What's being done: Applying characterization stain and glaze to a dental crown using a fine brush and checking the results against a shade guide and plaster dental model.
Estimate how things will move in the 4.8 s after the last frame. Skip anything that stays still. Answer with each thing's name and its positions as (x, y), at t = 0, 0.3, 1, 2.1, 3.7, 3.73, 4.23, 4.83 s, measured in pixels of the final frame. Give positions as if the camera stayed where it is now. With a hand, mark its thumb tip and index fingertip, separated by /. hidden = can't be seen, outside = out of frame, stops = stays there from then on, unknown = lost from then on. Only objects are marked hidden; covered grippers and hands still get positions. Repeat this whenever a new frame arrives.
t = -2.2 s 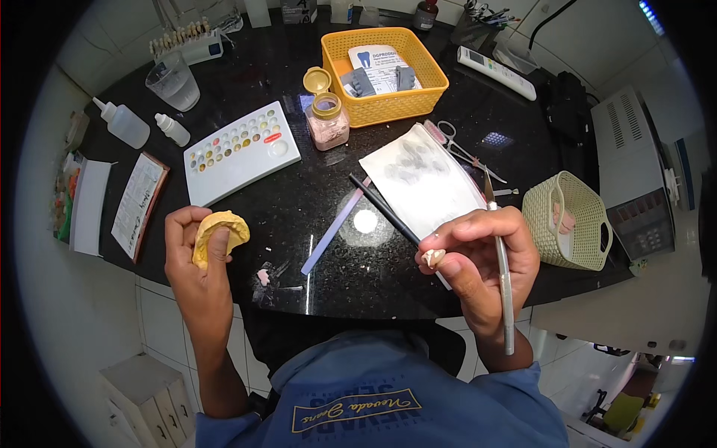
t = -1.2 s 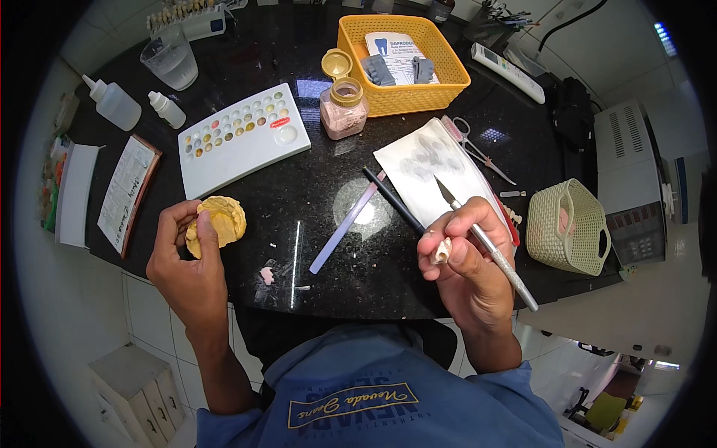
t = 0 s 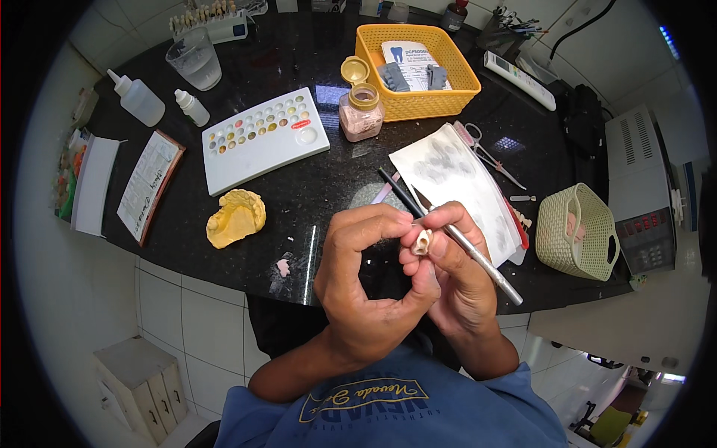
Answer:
white ceramic dental crown: (422, 242) (427, 239) (439, 229) (436, 238) (390, 267) (388, 263) (319, 292) (293, 295)
silver craft knife: (468, 246) (470, 246) (473, 244) (482, 262) (470, 306) (477, 310) (538, 167) (463, 177)
left hand: (422, 259)/(401, 221) (428, 254)/(400, 218) (433, 249)/(403, 223) (437, 251)/(426, 219) (397, 288)/(389, 253) (393, 284)/(384, 250) (328, 305)/(321, 282) (295, 302)/(275, 287)
right hand: (441, 241)/(426, 217) (444, 241)/(433, 215) (460, 233)/(448, 220) (459, 240)/(441, 228) (440, 280)/(405, 259) (471, 276)/(420, 249) (514, 190)/(511, 166) (446, 231)/(444, 212)

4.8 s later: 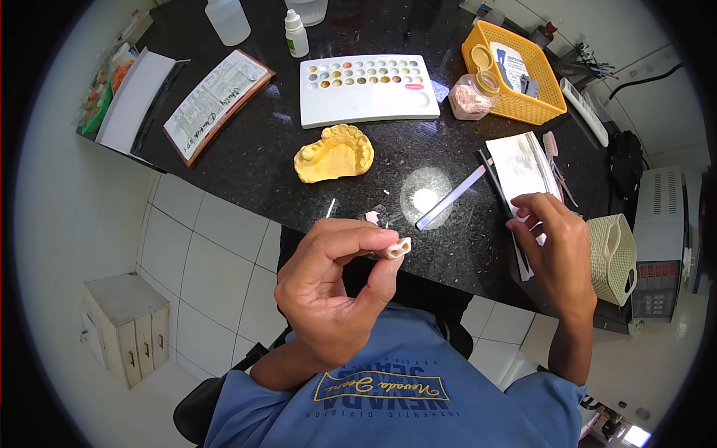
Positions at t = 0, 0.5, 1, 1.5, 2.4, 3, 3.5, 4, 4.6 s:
white ceramic dental crown: (398, 248) (361, 223) (342, 224) (359, 247) (351, 240) (354, 247) (356, 252) (362, 253) (367, 250)
black fine brush: (503, 205) (588, 163) outside outside (455, 270) (436, 263) (436, 261) (434, 260) (424, 270)
left hand: (391, 256)/(384, 234) (355, 231)/(347, 213) (338, 229)/(330, 213) (361, 254)/(356, 233) (345, 249)/(339, 229) (338, 258)/(337, 237) (340, 264)/(341, 241) (344, 268)/(344, 244) (348, 267)/(351, 241)
right hand: (519, 223)/(523, 205) (575, 168)/(584, 169) outside (604, 34)/(592, 32) (433, 269)/(445, 252) (423, 268)/(438, 253) (424, 270)/(441, 253) (424, 284)/(437, 266) (420, 290)/(441, 276)

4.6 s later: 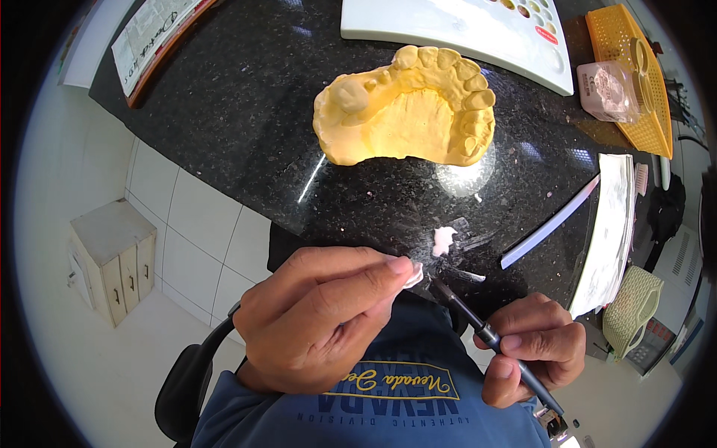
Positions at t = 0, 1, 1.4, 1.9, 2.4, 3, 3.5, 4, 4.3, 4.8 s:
white ceramic dental crown: (413, 274) (413, 275) (408, 275) (399, 273) (398, 275) (400, 276) (409, 280) stops
black fine brush: (501, 348) (494, 347) (539, 340) (505, 335) (505, 334) (508, 335) (496, 348) stops
left hand: (376, 283)/(396, 268) (378, 280)/(397, 270) (379, 277)/(394, 262) (375, 271)/(383, 249) (370, 269)/(383, 252) (372, 273)/(390, 253) (378, 273)/(400, 254) (384, 276)/(400, 260) stops
right hand: (477, 353)/(509, 341) (473, 351)/(502, 340) (532, 372)/(538, 334) (474, 322)/(510, 314) (479, 326)/(511, 317) (474, 331)/(509, 321) (475, 366)/(504, 349) (469, 362)/(497, 346) (472, 361)/(501, 344) (477, 360)/(507, 345)

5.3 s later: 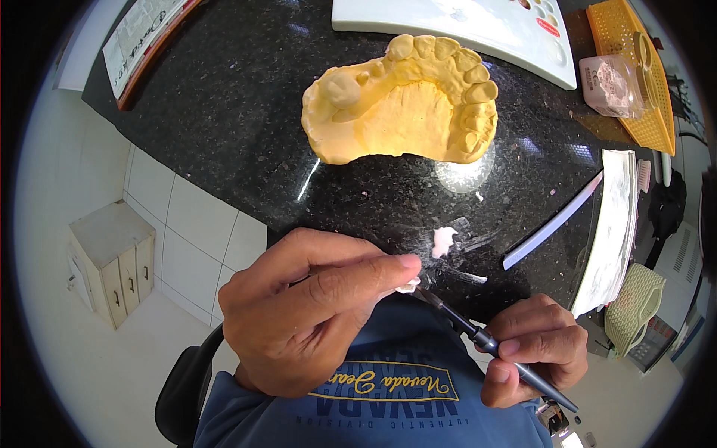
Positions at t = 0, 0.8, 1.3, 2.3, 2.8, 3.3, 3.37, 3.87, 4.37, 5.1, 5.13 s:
white ceramic dental crown: (409, 284) (408, 285) (402, 283) (358, 289) (364, 289) (370, 293) (374, 292) (392, 301) (395, 301) (390, 311) (389, 311)
black fine brush: (499, 349) (499, 350) (501, 352) (507, 336) (511, 330) (513, 336) (513, 332) (489, 366) (482, 365) (489, 372) (489, 373)
left hand: (383, 278)/(404, 261) (383, 280)/(403, 262) (377, 276)/(398, 255) (356, 309)/(356, 268) (359, 308)/(363, 264) (366, 313)/(365, 264) (368, 313)/(368, 267) (390, 319)/(380, 279) (391, 319)/(382, 281) (391, 324)/(378, 294) (391, 322)/(376, 295)
right hand: (470, 363)/(502, 348) (472, 364)/(507, 350) (488, 365)/(517, 348) (474, 310)/(510, 305) (478, 308)/(509, 301) (475, 311)/(508, 302) (473, 314)/(508, 304) (461, 381)/(494, 366) (450, 380)/(487, 365) (459, 387)/(494, 374) (459, 386)/(494, 374)

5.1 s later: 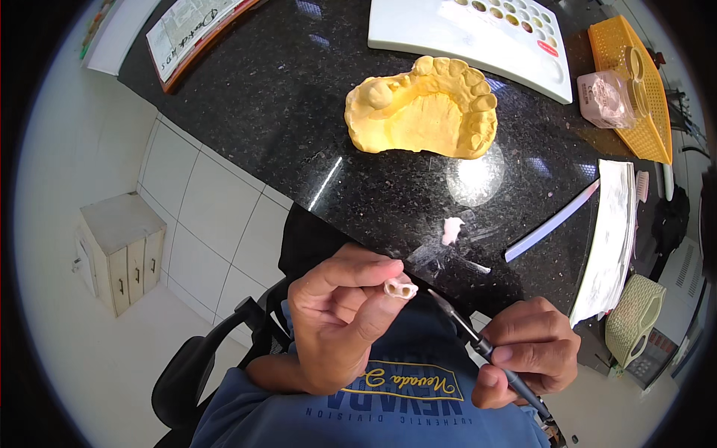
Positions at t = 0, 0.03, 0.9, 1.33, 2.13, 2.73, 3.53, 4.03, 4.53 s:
white ceramic dental crown: (401, 288) (400, 288) (402, 282) (401, 283) (397, 273) (392, 274) (397, 277) stops
black fine brush: (491, 353) (491, 354) (482, 346) (480, 348) (485, 345) (524, 317) (512, 314) stops
left hand: (401, 302)/(392, 270) (401, 301)/(390, 270) (396, 291)/(392, 257) (399, 295)/(391, 264) (388, 298)/(391, 255) (385, 295)/(387, 255) (391, 300)/(387, 260) (389, 302)/(384, 257) (389, 301)/(390, 254)
right hand: (462, 368)/(496, 354) (462, 367)/(495, 354) (457, 361)/(489, 345) (456, 365)/(486, 348) (457, 356)/(487, 348) (497, 311)/(518, 289) (483, 295)/(513, 287) (482, 298)/(512, 288) (483, 304)/(516, 288)

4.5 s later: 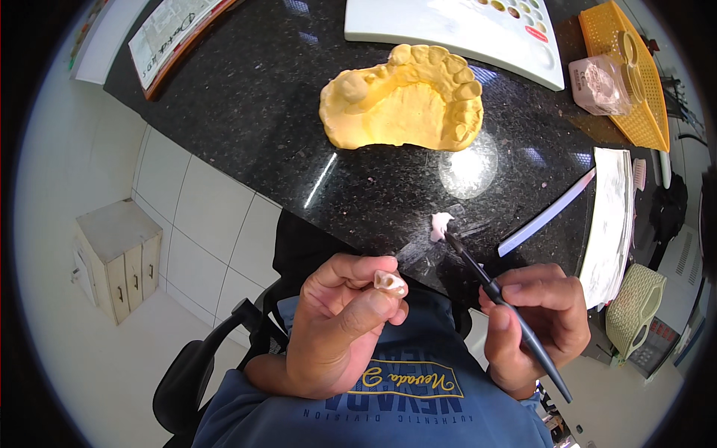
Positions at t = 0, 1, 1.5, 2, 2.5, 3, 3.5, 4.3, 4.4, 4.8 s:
black fine brush: (512, 315) (479, 349) (485, 347) (478, 348) (478, 348) (480, 349) (479, 350) (476, 352) (471, 354) (470, 351)
right hand: (478, 307)/(512, 290) (454, 365)/(484, 349) (458, 366)/(487, 349) (456, 368)/(482, 351) stops

